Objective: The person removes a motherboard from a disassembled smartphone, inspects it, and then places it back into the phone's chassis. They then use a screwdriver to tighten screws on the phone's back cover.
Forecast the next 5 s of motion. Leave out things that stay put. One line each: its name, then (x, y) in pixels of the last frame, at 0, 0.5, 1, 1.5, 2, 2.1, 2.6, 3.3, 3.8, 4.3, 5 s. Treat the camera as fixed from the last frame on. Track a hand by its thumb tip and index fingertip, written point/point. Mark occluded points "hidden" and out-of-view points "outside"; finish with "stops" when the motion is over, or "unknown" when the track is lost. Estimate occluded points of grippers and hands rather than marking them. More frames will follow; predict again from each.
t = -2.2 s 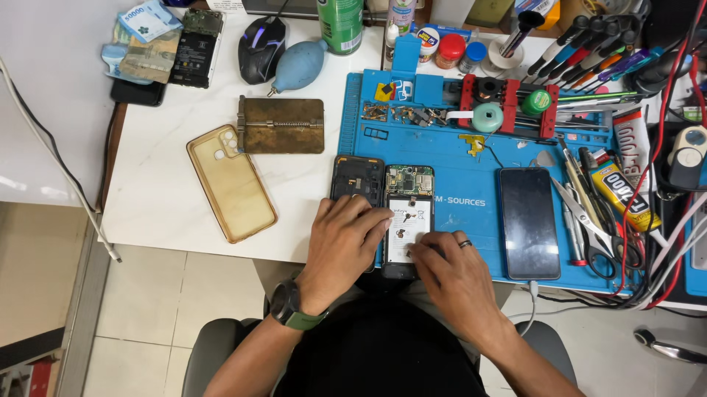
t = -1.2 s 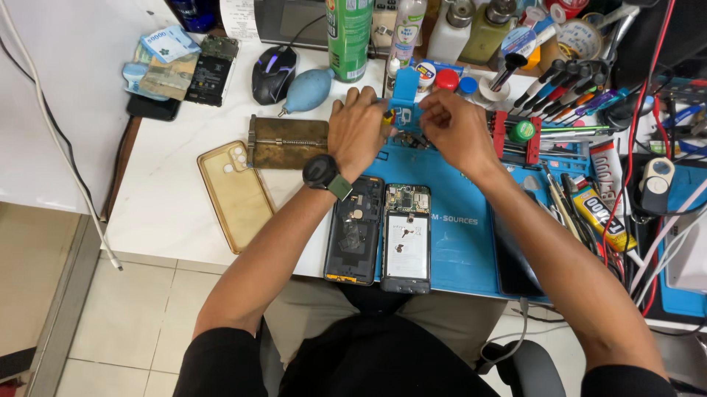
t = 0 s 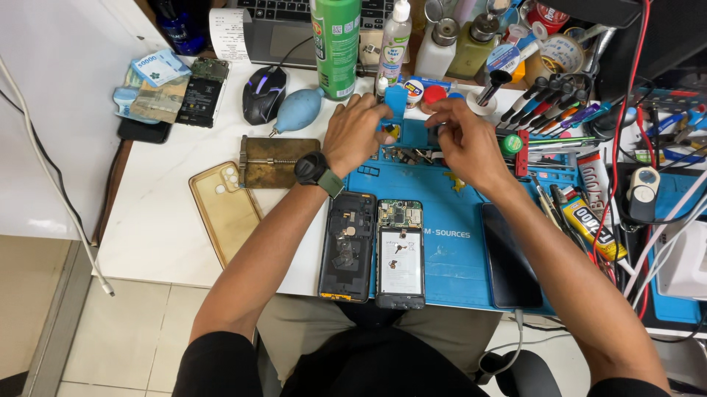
blue compartment lid: (395, 101) (392, 105) (389, 132) stops
left hand: (390, 139)/(389, 120) (361, 147)/(361, 138) (335, 257)/(336, 246) (376, 251)/(380, 243) (387, 242)/(385, 213) (388, 241)/(384, 214) (392, 242)/(382, 211) (393, 244)/(385, 212) (391, 243)/(381, 211) (386, 238)/(372, 202) (404, 245)/(378, 218)
right hand: (446, 131)/(428, 109) (405, 114)/(397, 85) (443, 180)/(424, 158) (427, 276)/(421, 263) (430, 215)/(420, 185) (429, 212)/(417, 183) (434, 206)/(429, 179) (418, 216)/(408, 183) (418, 190)/(385, 161) (405, 188)/(376, 159) (419, 178)/(405, 150)

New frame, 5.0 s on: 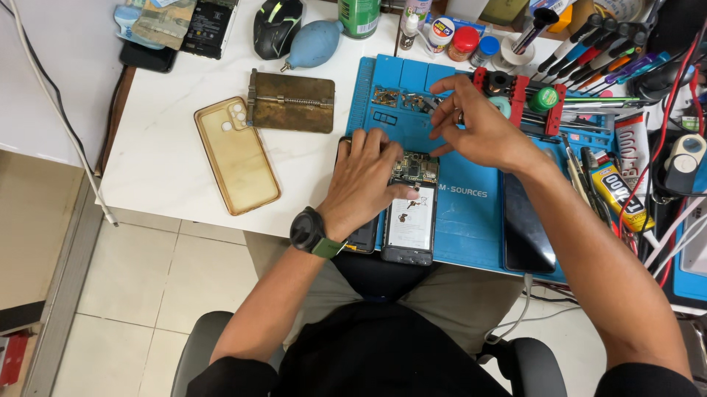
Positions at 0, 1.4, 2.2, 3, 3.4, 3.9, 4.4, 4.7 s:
green phone motherboard: (415, 169) (416, 169) (419, 168) (423, 170) (437, 155) (425, 254) (426, 260) (433, 266)
left hand: (419, 198)/(394, 168) (416, 197)/(401, 153) (419, 193)/(410, 152) (417, 164)/(425, 153) (426, 159)/(428, 127) (408, 273)/(400, 235) (413, 267)/(402, 237) (413, 274)/(410, 245)
right hand: (443, 124)/(430, 93) (425, 124)/(430, 103) (441, 173)/(436, 152) (444, 187)/(442, 157) (458, 165)/(459, 160) (452, 262)/(445, 245) (451, 267)/(443, 247) (456, 272)/(446, 252)

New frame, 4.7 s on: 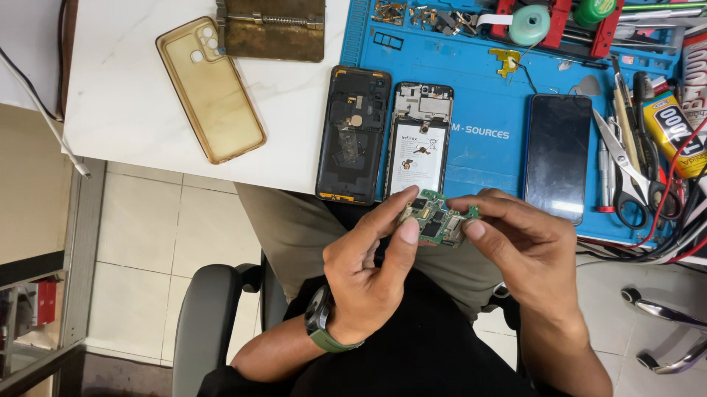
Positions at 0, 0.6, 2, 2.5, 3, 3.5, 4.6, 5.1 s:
green phone motherboard: (439, 218) (443, 226) (463, 244) (463, 244) (450, 233) (464, 245) (482, 157) (466, 172)
left hand: (412, 228)/(410, 193) (427, 235)/(411, 197) (429, 262)/(429, 224) (424, 258)/(430, 221) (405, 246)/(433, 177) (418, 264)/(451, 202) (429, 133)/(413, 126) (404, 133)/(399, 127)
right hand: (466, 225)/(455, 201) (475, 237)/(468, 211) (496, 245)/(483, 214) (499, 245)/(487, 217) (468, 257)/(473, 261) (482, 257)/(493, 269) (519, 153)/(516, 140) (487, 200)/(495, 190)

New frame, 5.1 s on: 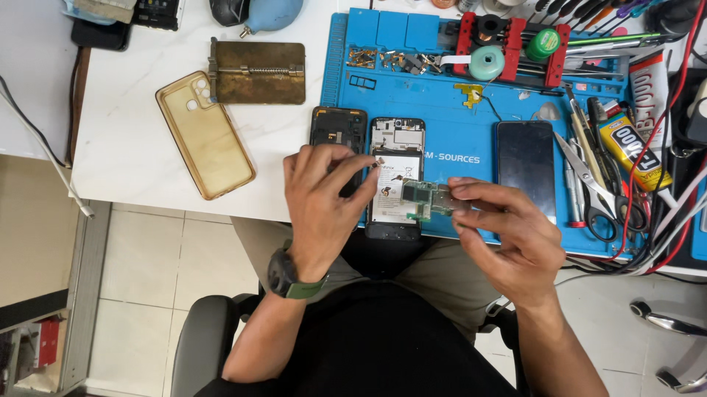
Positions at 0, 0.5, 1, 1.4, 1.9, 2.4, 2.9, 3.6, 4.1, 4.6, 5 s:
green phone motherboard: (433, 200) (399, 207) (399, 208) (391, 205) stops
left hand: (377, 166)/(373, 161) (383, 230)/(381, 226) (389, 232)/(385, 210) (383, 227)/(379, 202) (383, 222)/(380, 202) (378, 214)/(382, 208) (375, 213)/(383, 210) (370, 212)/(385, 208) stops
right hand: (455, 224)/(460, 215) (433, 219)/(415, 213) (418, 214)/(417, 207) (396, 214)/(391, 214) (394, 216)/(391, 213) (402, 219)/(391, 216) (406, 222)/(394, 220) (407, 223)/(391, 220) (412, 217)/(392, 215) (410, 217)/(390, 216) (408, 222)/(391, 218)

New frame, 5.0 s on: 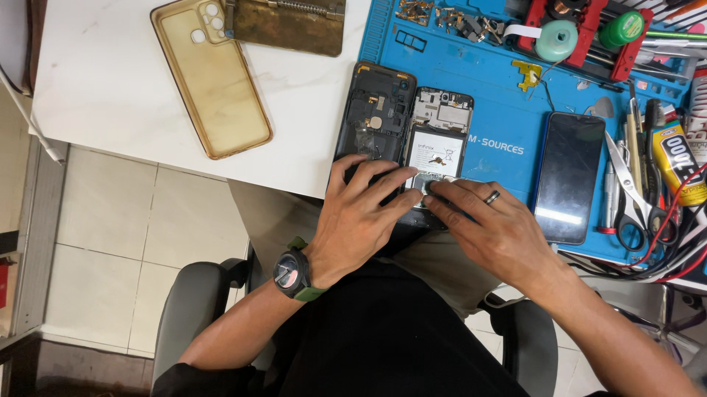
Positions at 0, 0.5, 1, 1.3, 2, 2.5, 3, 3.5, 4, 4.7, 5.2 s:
green phone motherboard: (431, 189) (428, 191) (430, 190) (428, 190) (443, 200) (477, 198) (410, 185) (446, 201) (446, 207) (436, 186) (441, 190)
tiny black camera module: hidden hidden hidden hidden hidden hidden (496, 217) (496, 211) (498, 196) (494, 209) (481, 213)
left hand: (404, 195)/(418, 193) (407, 195)/(417, 192) (404, 194)/(419, 193) (404, 195)/(417, 193) (417, 202)/(425, 187) (461, 208)/(460, 194) (390, 179)/(387, 184) (429, 200)/(428, 203) (431, 204)/(439, 209) (419, 197)/(415, 158) (430, 198)/(419, 164)
right hand: (446, 210)/(427, 204) (451, 203)/(431, 199) (447, 207)/(426, 203) (449, 214)/(431, 205) (458, 206)/(457, 161) (468, 219)/(482, 207) (561, 194)/(562, 183) (491, 211)/(501, 211) (495, 199)/(502, 199) (495, 209)/(496, 204) (481, 211)/(483, 203)

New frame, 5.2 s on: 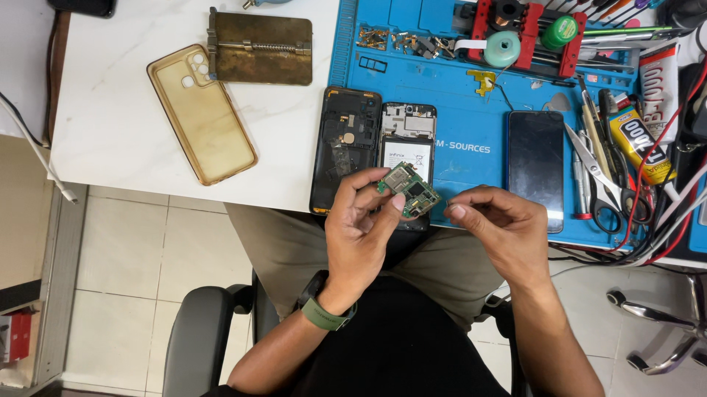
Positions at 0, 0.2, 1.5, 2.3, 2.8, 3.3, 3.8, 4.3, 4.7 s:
green phone motherboard: (408, 191) (403, 190) (417, 199) (415, 213) (429, 223) (433, 222) (426, 220) stops
tiny black camera module: (449, 208) (450, 195) (463, 197) (436, 222) (444, 220) (442, 223) hidden hidden hidden
left hand: (399, 199)/(386, 170) (397, 197)/(383, 176) (409, 210)/(396, 178) (416, 219)/(422, 187) (430, 228)/(434, 197) (433, 228)/(435, 197) (433, 227)/(429, 195) (429, 230)/(426, 199) (429, 232)/(424, 201)
right hand: (453, 208)/(453, 200) (450, 199)/(455, 194) (467, 197)/(467, 188) (446, 223)/(444, 225) (451, 220)/(446, 228) (445, 222)/(457, 236) (450, 223)/(437, 225) (445, 230)/(442, 221) (449, 232)/(448, 226)

